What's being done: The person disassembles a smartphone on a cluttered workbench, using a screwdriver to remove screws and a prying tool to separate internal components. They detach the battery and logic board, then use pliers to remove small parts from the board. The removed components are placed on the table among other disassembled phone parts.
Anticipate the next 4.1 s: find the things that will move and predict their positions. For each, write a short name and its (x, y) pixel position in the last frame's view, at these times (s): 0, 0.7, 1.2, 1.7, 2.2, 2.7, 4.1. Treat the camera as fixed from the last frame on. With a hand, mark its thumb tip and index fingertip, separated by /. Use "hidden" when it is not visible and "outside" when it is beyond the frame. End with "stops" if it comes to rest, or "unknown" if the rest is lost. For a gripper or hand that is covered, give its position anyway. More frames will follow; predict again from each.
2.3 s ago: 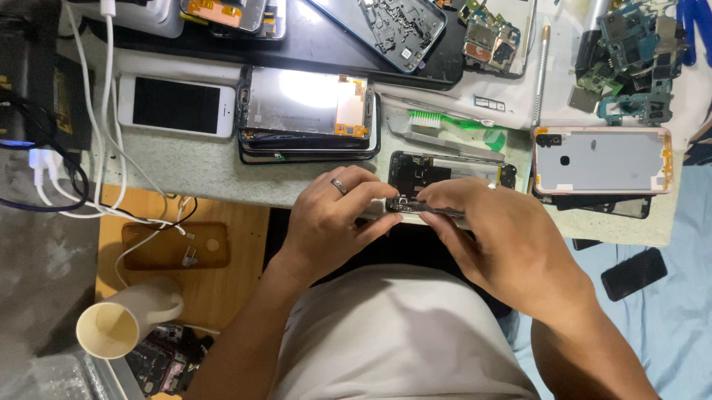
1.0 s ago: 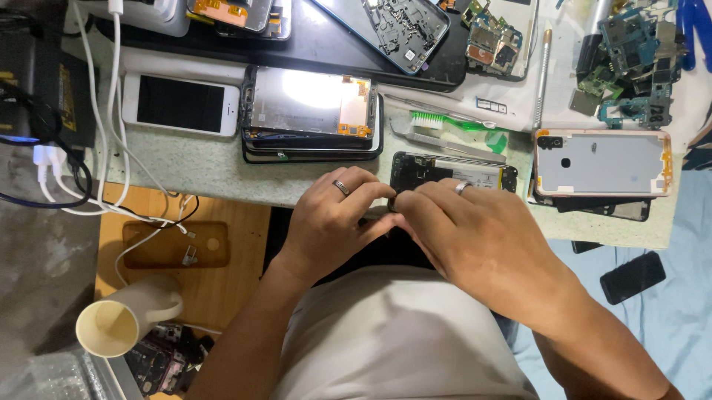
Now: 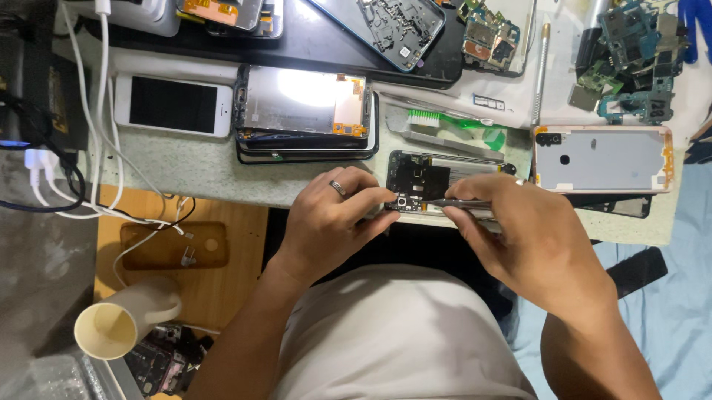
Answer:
red-capped precision screwdriver: (469, 203) (484, 191) (494, 184) (476, 206) (464, 187) (454, 192) (462, 191)
left hand: (393, 216)/(387, 198) (396, 215)/(385, 195) (403, 224)/(403, 153) (406, 225)/(401, 151) (410, 228)/(396, 143) (410, 227)/(396, 143) (408, 219)/(396, 148)
right hand: (450, 212)/(468, 189) (445, 226)/(454, 205) (487, 185)/(512, 175) (478, 215)/(484, 196) (440, 214)/(454, 167) (442, 196)/(448, 184) (443, 198)/(449, 189)

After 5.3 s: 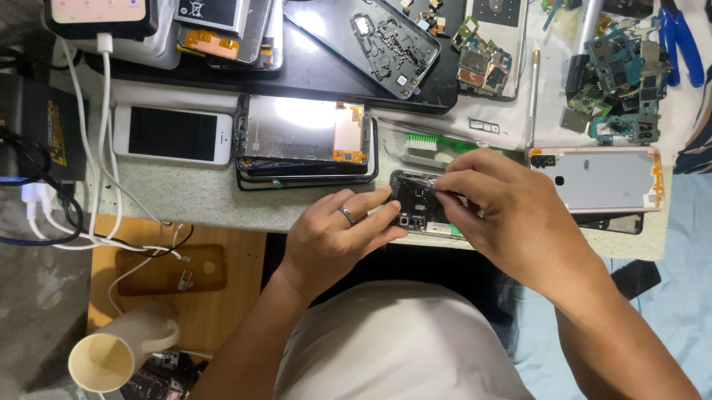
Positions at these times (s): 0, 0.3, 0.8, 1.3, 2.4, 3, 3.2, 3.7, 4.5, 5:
opened smartphone with exposed battery: (447, 206) (446, 205) (445, 206) (445, 206) (449, 206) (453, 206) (462, 204) stops
red-capped precision screwdriver: (451, 193) hidden hidden hidden (488, 170) (524, 197) (544, 199) (545, 205) (538, 54) (484, 13)
black motherboard cover plate: (416, 201) (416, 201) (416, 201) (416, 201) (418, 200) (428, 193) (439, 167) (415, 14) (412, 22) (404, 16)
left hand: (399, 233)/(393, 204) (399, 233)/(393, 204) (397, 231)/(393, 204) (397, 228)/(391, 202) (399, 229)/(392, 213) (405, 222)/(396, 205) (412, 202)/(408, 184) (388, 16)/(383, 21) outside/(367, 30) (366, 2)/(366, 2)
right hand: (440, 203)/(441, 185) (439, 200)/(433, 183) (419, 179)/(412, 162) (416, 183)/(406, 161) (471, 176)/(480, 164) (519, 204)/(537, 197) (539, 201)/(563, 197) (538, 205)/(555, 206) (481, 43)/(491, 42) (430, 29)/(447, 6)

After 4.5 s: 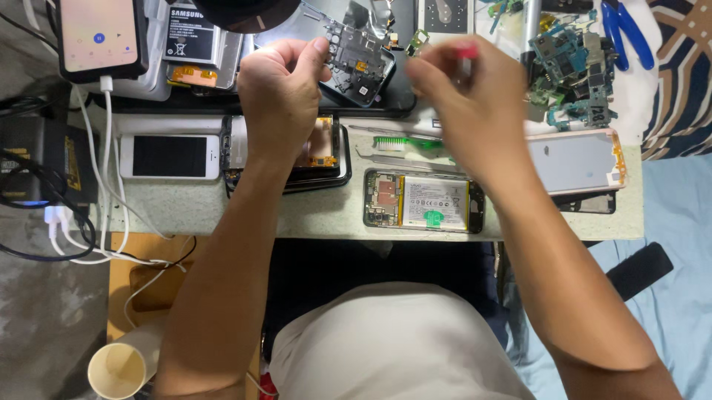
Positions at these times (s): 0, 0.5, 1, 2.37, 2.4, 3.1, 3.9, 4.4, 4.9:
red-capped precision screwdriver: (465, 64) (424, 38) (436, 42) (441, 241) (437, 238) (409, 207) (417, 228) (414, 231) (413, 221)
black motherboard cover plate: (358, 53) (353, 50) (364, 47) (560, 165) stops
left hand: (321, 37)/(325, 65) (319, 43)/(322, 43) (321, 40)/(319, 35) (369, 236)/(371, 227) (369, 235)/(370, 227) (371, 244)/(369, 235) stops
right hand: (414, 62)/(425, 60) (380, 57)/(392, 37) (384, 53)/(398, 35) (436, 243)/(430, 226) (427, 242)/(421, 224) (395, 207)/(398, 192) (405, 234)/(400, 220) (400, 239)/(396, 224) (400, 232)/(396, 227)

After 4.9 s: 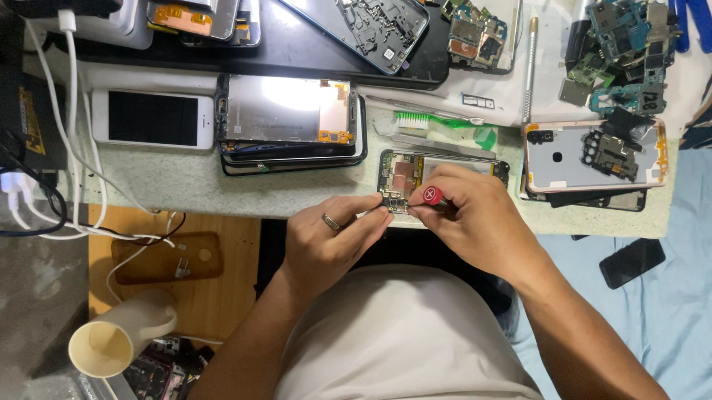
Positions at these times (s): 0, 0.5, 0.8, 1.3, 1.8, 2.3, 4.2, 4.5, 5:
red-capped precision screwdriver: (435, 199) (448, 212) (455, 221) (460, 225) (438, 238) (472, 198) hidden hidden (481, 237)
left hand: (385, 217)/(380, 214) (384, 217)/(379, 211) (397, 222)/(397, 203) (409, 227)/(408, 216) (409, 230)/(404, 222) (409, 210)/(411, 198) (400, 200)/(396, 196) (396, 206)/(391, 195) (395, 226)/(395, 206)
right hand: (418, 210)/(415, 204) (425, 224)/(424, 193) (433, 228)/(432, 196) (437, 227)/(438, 198) (430, 235)/(422, 215) (437, 210)/(430, 209) unknown

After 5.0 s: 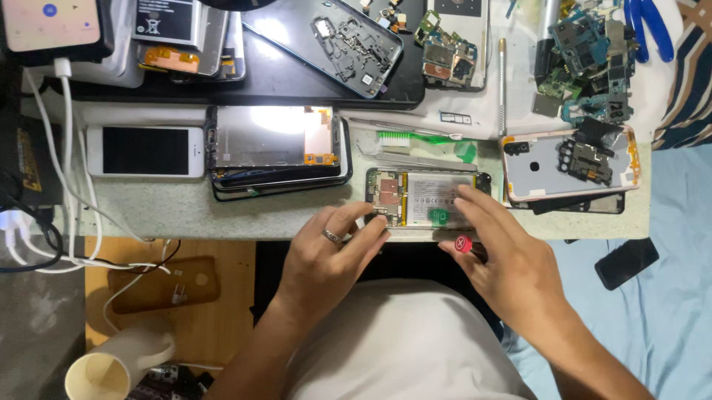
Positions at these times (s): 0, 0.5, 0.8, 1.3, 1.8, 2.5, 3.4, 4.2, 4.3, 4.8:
opened smartphone with exposed battery: (428, 199) (430, 199) (429, 199) (428, 202) (423, 207) (420, 222) (396, 236) stops
red-capped precision screwdriver: (466, 246) (466, 249) (468, 248) (482, 247) (475, 270) (486, 270) (454, 226) (447, 223) (451, 211) (453, 213)
left hand: (383, 240)/(380, 222) (390, 204)/(392, 189) (388, 197)/(395, 185) (413, 199)/(399, 190) (403, 205)/(399, 186) (401, 267)/(390, 261) (373, 276)/(356, 242) (388, 280)/(366, 245) stops
right hand: (445, 246)/(462, 200) (442, 243)/(459, 205) (444, 240)/(459, 206) (454, 237)/(478, 204) (450, 246)/(473, 218) (444, 273)/(490, 218) (430, 227)/(433, 209) (425, 222)/(428, 209) stops

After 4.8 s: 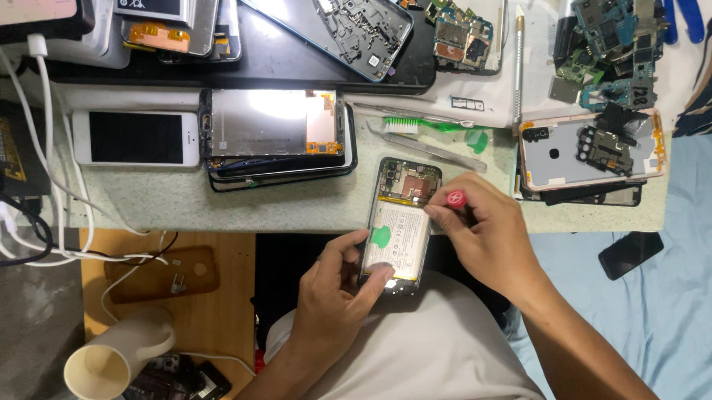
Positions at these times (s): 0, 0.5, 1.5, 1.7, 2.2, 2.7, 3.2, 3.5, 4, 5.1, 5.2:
opened smartphone with exposed battery: (400, 226) (400, 228) (400, 230) (399, 230) (403, 227) (381, 212) (358, 200) stops
red-capped precision screwdriver: (459, 203) (416, 227) (415, 193) (416, 202) (435, 236) (478, 224) (510, 177) (475, 177) (464, 178) (450, 187) (446, 186)
left hand: (387, 274)/(365, 237) (389, 277)/(366, 239) (389, 277)/(367, 238) (387, 277)/(366, 238) (381, 271)/(364, 236) (370, 270)/(339, 211) (334, 257)/(329, 214) (383, 244)/(380, 204) (389, 237)/(381, 202) stops
right hand: (430, 209)/(436, 201) (405, 228)/(401, 201) (397, 204)/(400, 199) (397, 214)/(400, 194) (415, 229)/(415, 199) (458, 225)/(452, 211) (479, 187)/(508, 138) (457, 182)/(486, 130) (443, 188)/(463, 138) (431, 194)/(449, 159) (432, 197)/(441, 172)

